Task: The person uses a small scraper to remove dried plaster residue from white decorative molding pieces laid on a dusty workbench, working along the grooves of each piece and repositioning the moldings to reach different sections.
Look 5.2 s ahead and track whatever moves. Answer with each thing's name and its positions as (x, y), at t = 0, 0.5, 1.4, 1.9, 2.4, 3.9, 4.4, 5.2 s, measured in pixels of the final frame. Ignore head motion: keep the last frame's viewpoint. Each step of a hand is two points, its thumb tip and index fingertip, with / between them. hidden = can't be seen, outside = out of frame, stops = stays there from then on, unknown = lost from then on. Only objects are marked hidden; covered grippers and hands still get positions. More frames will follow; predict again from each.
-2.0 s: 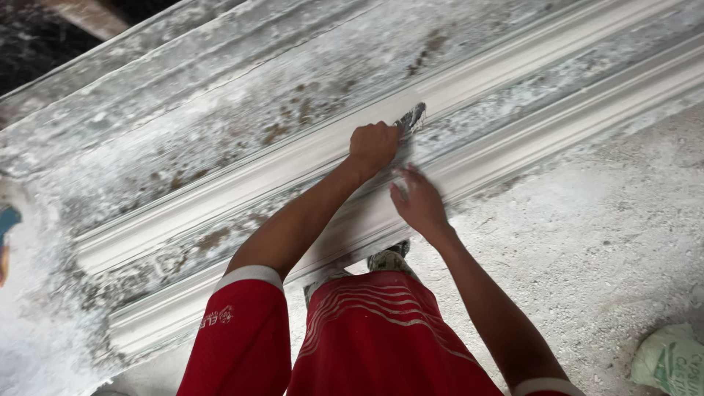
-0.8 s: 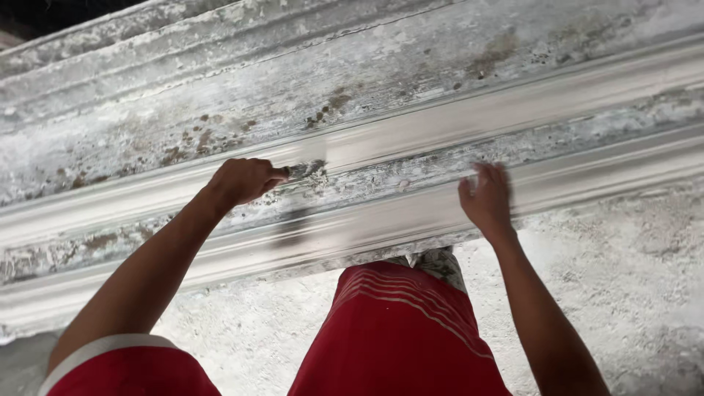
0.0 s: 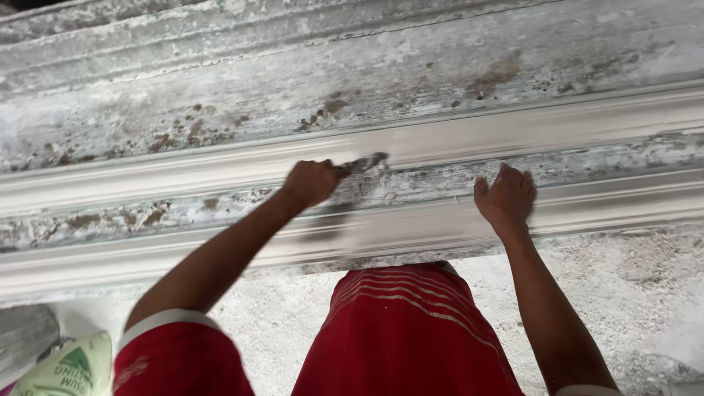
small metal scraper: (359, 165) (403, 159) (396, 161) (451, 157) (498, 149) (576, 147) (583, 149) (686, 134)
left hand: (338, 177)/(347, 169) (378, 170)/(385, 166) (373, 178)/(383, 168) (420, 172)/(430, 164) (477, 165)/(481, 158) (554, 162)/(560, 154) (579, 168)/(580, 159) (666, 163)/(674, 147)
right hand: (479, 182)/(504, 167) (499, 177)/(525, 163) (566, 165)/(600, 149) (579, 164)/(601, 149) (581, 167)/(602, 142) (700, 152)/outside outside outside

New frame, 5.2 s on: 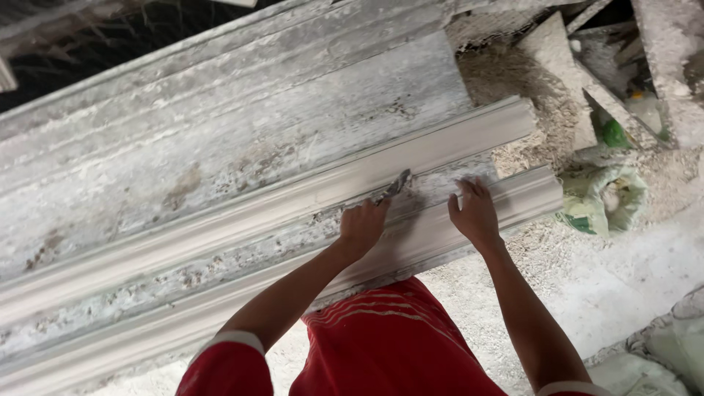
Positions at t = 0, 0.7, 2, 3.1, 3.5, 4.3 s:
small metal scraper: (394, 187) (497, 152) (476, 86) (245, 338) outside outside
left hand: (384, 216)/(390, 198) (488, 179)/(485, 171) (472, 88)/(477, 94) (262, 356)/(247, 346) outside outside
right hand: (453, 196)/(457, 180) (464, 215)/(481, 194) (453, 201)/(454, 192) (284, 293)/(277, 290) (188, 394)/(181, 395) outside

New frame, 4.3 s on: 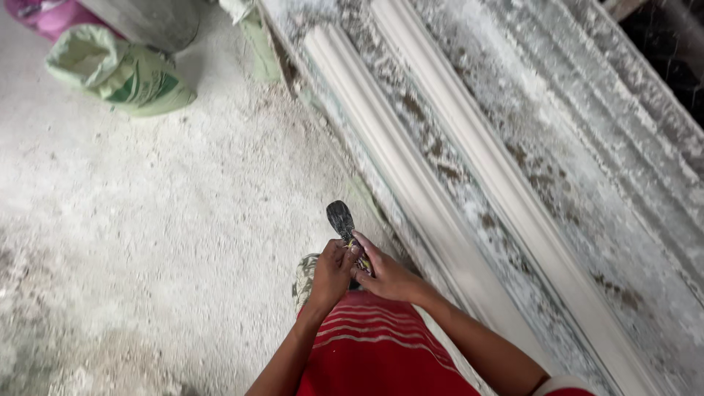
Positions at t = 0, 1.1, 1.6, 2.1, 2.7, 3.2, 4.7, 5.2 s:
small metal scraper: (345, 231) (398, 152) (363, 97) (339, 56) (281, 21) (238, 105) (354, 90) (388, 134)
left hand: (354, 249)/(351, 247) (377, 146)/(382, 138) (341, 102)/(346, 93) (316, 57)/(325, 51) (287, 37)/(288, 30) (236, 121)/(236, 114) (338, 63)/(361, 81) (377, 110)/(391, 123)
right hand: (351, 274)/(352, 229) (402, 164)/(403, 150) (362, 106)/(366, 98) (339, 69)/(345, 58) (310, 67)/(321, 47) (351, 106)/(353, 106) (410, 254)/(442, 282) (407, 255)/(439, 274)

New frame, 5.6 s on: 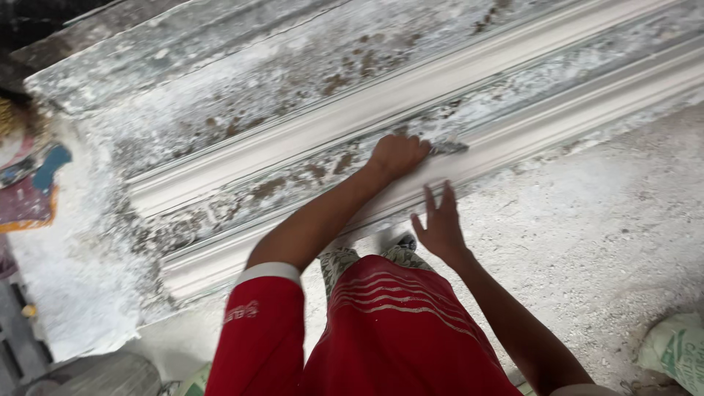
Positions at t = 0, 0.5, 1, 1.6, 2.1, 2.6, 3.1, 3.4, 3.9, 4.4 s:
small metal scraper: (441, 147) (418, 151) (636, 70) outside outside outside outside outside outside outside
left hand: (418, 150)/(422, 144) (390, 155)/(408, 142) (603, 82)/(608, 72) outside outside outside outside outside outside outside
right hand: (411, 214)/(428, 183) (520, 201)/(537, 177) (595, 152)/(614, 131) outside outside outside outside outside outside outside

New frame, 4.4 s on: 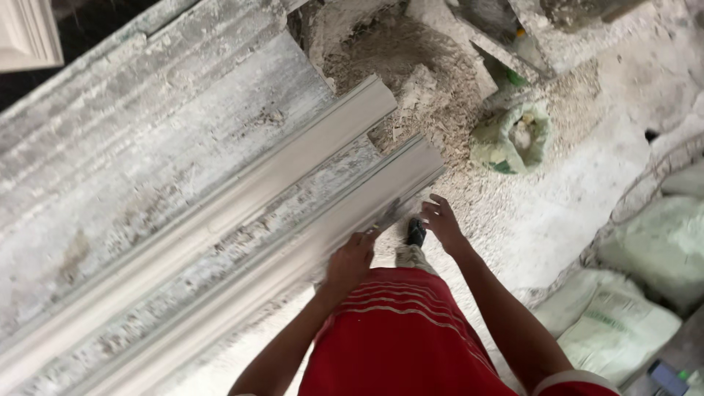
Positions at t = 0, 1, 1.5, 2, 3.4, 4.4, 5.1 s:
small metal scraper: (386, 218) (367, 218) (389, 197) (426, 181) (267, 374) outside outside
left hand: (372, 248)/(375, 230) (356, 246)/(359, 231) (384, 226)/(384, 213) (424, 205)/(425, 193) (285, 388)/(286, 375) outside outside
right hand: (422, 207)/(428, 192) (434, 174)/(430, 161) (433, 173)/(430, 162) (445, 174)/(438, 161) (282, 281)/(274, 277) outside outside

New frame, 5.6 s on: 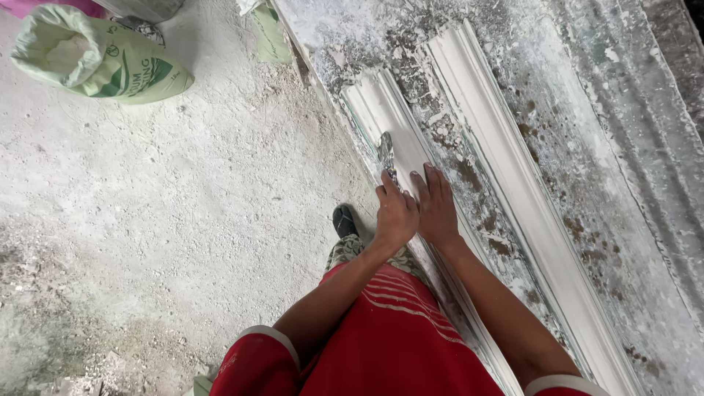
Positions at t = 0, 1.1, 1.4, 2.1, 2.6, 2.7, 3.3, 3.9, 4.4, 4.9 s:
small metal scraper: (387, 160) (353, 108) (340, 105) (342, 145) (339, 138) (354, 140) (363, 128) (380, 156) (380, 153) (404, 194)
left hand: (410, 201)/(382, 180) (373, 152)/(353, 137) (363, 114)/(358, 104) (351, 146)/(346, 149) (319, 156)/(316, 141) (330, 147)/(335, 134) (336, 119)/(347, 128) (355, 140)/(365, 150) (356, 142)/(369, 151) (383, 183)/(389, 189)
right hand: (410, 198)/(417, 174) (407, 203)/(414, 177) (406, 202)/(413, 176) (405, 196)/(411, 171) (423, 250)/(440, 237) (431, 283)/(456, 278) (435, 279)/(462, 296) (435, 277)/(462, 293) (433, 280)/(464, 291) (429, 279)/(464, 286)

